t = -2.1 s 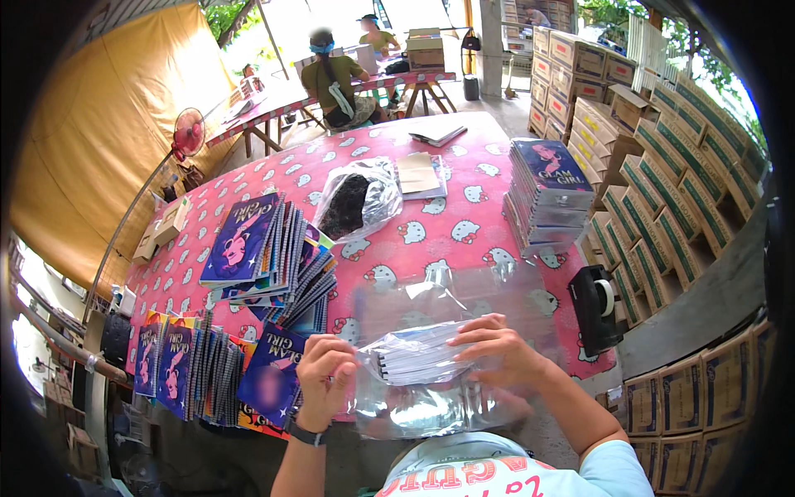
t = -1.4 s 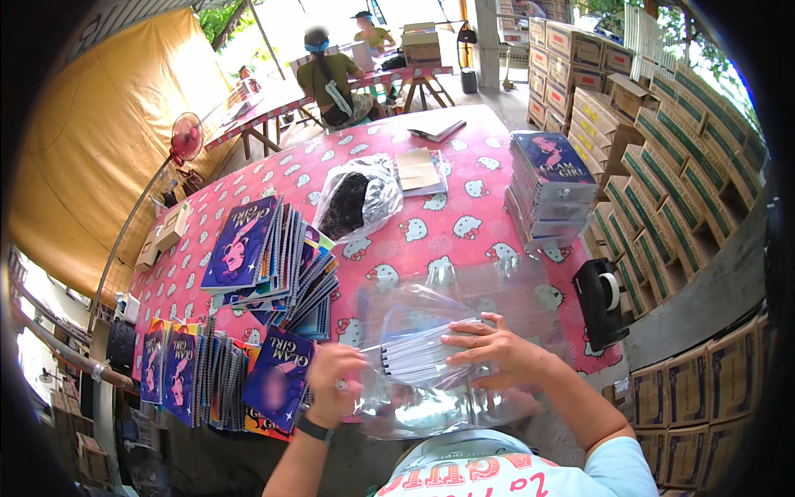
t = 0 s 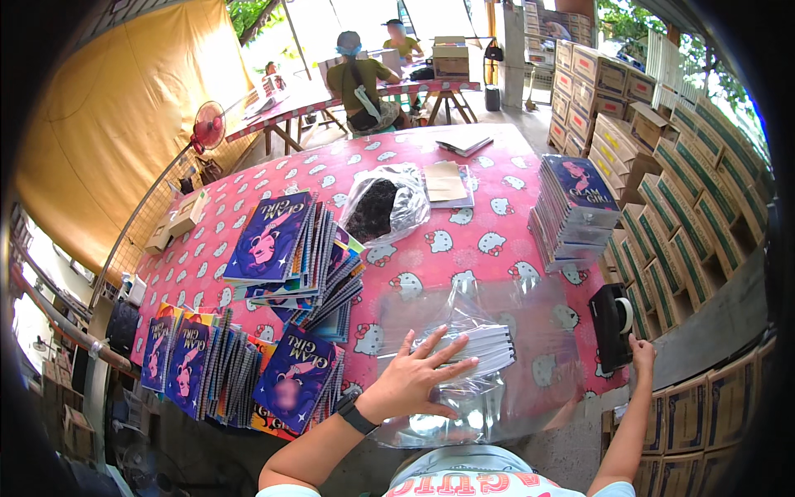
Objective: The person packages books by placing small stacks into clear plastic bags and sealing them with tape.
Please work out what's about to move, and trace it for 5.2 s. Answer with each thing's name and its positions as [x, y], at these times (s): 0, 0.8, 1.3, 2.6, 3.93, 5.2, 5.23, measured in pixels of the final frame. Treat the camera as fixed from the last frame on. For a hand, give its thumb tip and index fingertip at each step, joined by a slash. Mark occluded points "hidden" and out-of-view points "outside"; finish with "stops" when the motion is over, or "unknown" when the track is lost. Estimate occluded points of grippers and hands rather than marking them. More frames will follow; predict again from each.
plastic-wrapped stack of spiral notebooks: hidden [470, 354] [468, 358] [458, 364] [460, 334] [460, 349] [461, 349]
right hand: [631, 339]/[634, 347] [529, 346]/[533, 354] [504, 354]/[526, 325] [483, 377]/[471, 362] [470, 330]/[474, 324] [632, 344]/[630, 349] [632, 344]/[631, 349]

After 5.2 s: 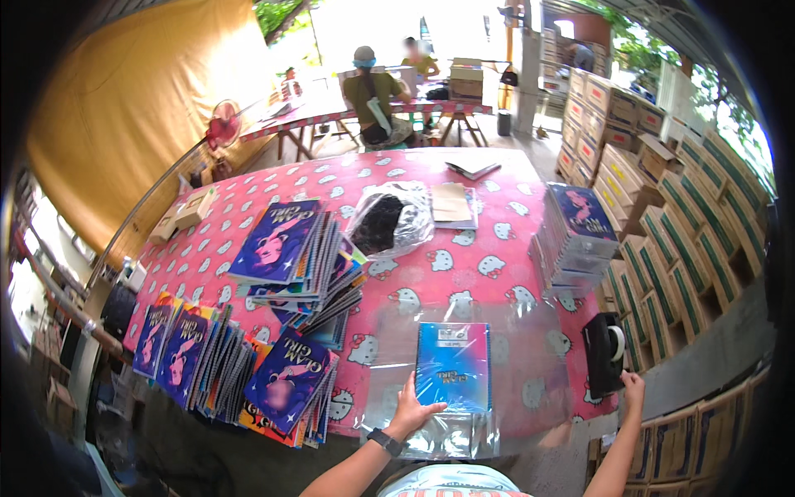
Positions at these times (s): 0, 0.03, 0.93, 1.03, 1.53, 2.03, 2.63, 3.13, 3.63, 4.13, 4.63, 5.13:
plastic-wrapped stack of spiral notebooks: [452, 367] [453, 367] [453, 366] [453, 366] [453, 368] [452, 366] [451, 362] [452, 363] [452, 363] [451, 362] [452, 364] [513, 343]
left hand: [445, 405]/[414, 373] [445, 406]/[415, 373] [445, 406]/[416, 372] [445, 405]/[416, 372] [445, 410]/[446, 382] [442, 414]/[445, 407] [445, 403]/[445, 376] [445, 410]/[450, 397] [446, 405]/[447, 400] [448, 410]/[448, 401] [441, 384]/[411, 359] [478, 361]/[478, 326]
right hand: [623, 372]/[620, 377] [623, 373]/[621, 377] [505, 402]/[508, 398] [483, 396]/[487, 386] [457, 414]/[454, 390] [457, 413]/[453, 393] [455, 403]/[469, 361] [456, 408]/[463, 383] [464, 413]/[467, 406] [458, 409]/[469, 392] [461, 389]/[495, 350] [563, 359]/[554, 338]

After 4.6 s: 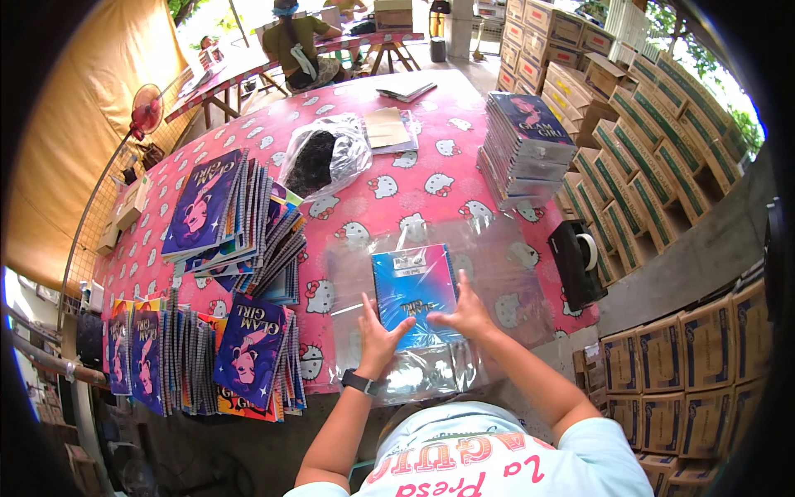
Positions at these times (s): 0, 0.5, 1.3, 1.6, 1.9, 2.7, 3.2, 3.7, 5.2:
plastic-wrapped stack of spiral notebooks: [416, 294] [479, 260] [528, 112] stops
stack of Glam Girl spiral notebooks: [252, 352] [252, 352] [252, 352] [252, 352] [262, 347] [306, 342] [306, 348] [440, 280] [469, 320]
left hand: [409, 318]/[372, 297] [441, 287]/[433, 247] [420, 288]/[398, 246] [292, 330]/[263, 316] [231, 350]/[212, 343] [260, 358]/[247, 350] [257, 362]/[265, 364] [411, 327]/[380, 284] [450, 346]/[422, 294]
right hand: [432, 319]/[459, 272] [536, 272]/[521, 250] [553, 117]/[564, 126] [557, 130]/[575, 123] [365, 330]/[360, 324] [316, 353]/[309, 350] [326, 358]/[315, 352] [463, 315]/[461, 276] [489, 339]/[497, 281]

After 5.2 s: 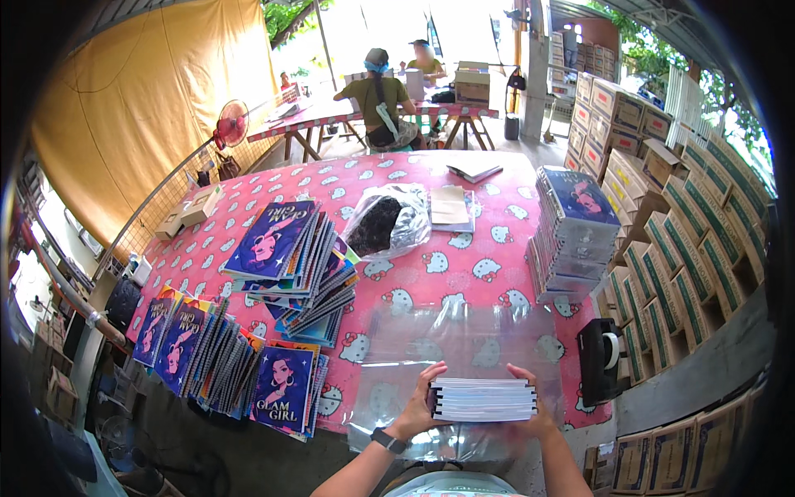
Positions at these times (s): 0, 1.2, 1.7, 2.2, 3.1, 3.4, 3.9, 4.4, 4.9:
stack of Glam Girl spiral notebooks: [484, 399] [459, 370] [456, 367] [460, 368] [460, 368] [459, 370] [460, 370] [457, 384] [463, 375]
left hand: [459, 418]/[446, 367] [453, 364]/[446, 367] [431, 354]/[419, 354] [463, 386]/[415, 344] [458, 390]/[416, 349] [453, 385]/[415, 350] [437, 357]/[420, 339] [409, 333]/[414, 331] [425, 367]/[429, 359]
right hand: [497, 419]/[517, 368] [540, 385]/[548, 377] [538, 397]/[543, 387] [433, 433]/[430, 422] [496, 283]/[499, 272] [487, 328]/[506, 311] [493, 349]/[501, 346] [479, 394]/[498, 373] [470, 387]/[501, 365]

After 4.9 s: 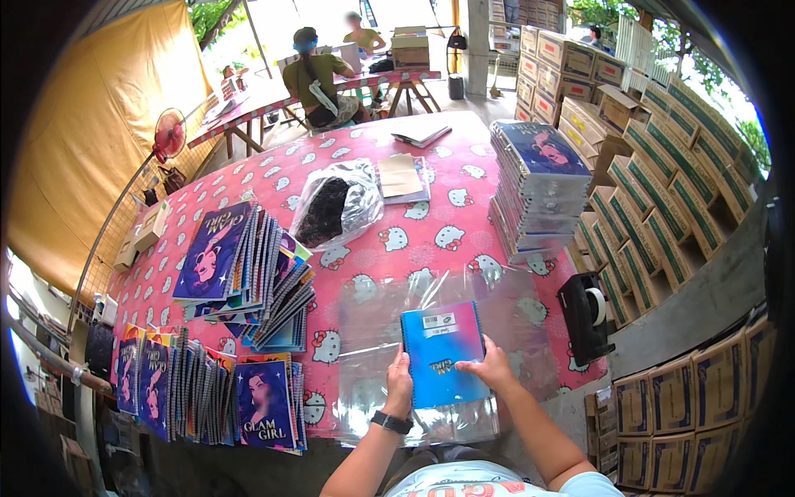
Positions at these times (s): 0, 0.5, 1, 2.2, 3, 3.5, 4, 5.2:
left hand: [403, 353]/[406, 343] [401, 352]/[400, 344] [380, 356]/[368, 341] [438, 389]/[437, 372] [405, 311]/[383, 286] [417, 377]/[416, 353] [425, 375]/[418, 341] [450, 371]/[446, 335]

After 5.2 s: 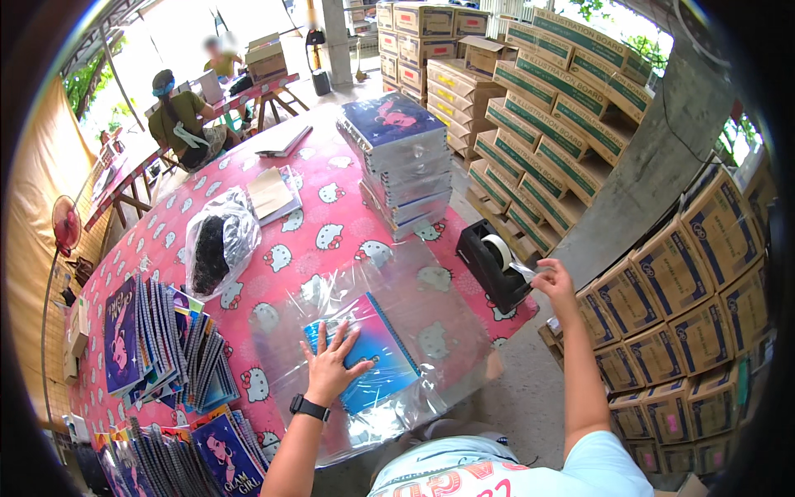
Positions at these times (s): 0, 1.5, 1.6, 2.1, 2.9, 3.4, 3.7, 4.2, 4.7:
stack of Glam Girl spiral notebooks: [361, 352] [342, 309] [343, 308] [339, 347] [333, 339] [328, 346] [331, 344] [336, 338] [338, 337]
clear plastic wrapping sheet: [361, 354] [345, 313] [345, 313] [340, 346] [322, 344] [327, 340] [328, 341] [333, 335] [335, 333]
left hand: [373, 366]/[356, 333] [342, 338]/[295, 307] [342, 339]/[294, 308] [283, 357]/[286, 330] [300, 373]/[276, 353] [331, 394]/[303, 349] [347, 414]/[325, 352] [354, 404]/[353, 340] [353, 401]/[354, 339]
right hand: [533, 284]/[539, 267] [373, 324]/[370, 277] [374, 324]/[371, 275] [385, 358]/[373, 290] [375, 354]/[354, 336] [395, 363]/[351, 352] [403, 367]/[349, 361] [458, 289]/[456, 260] [525, 274]/[530, 273]

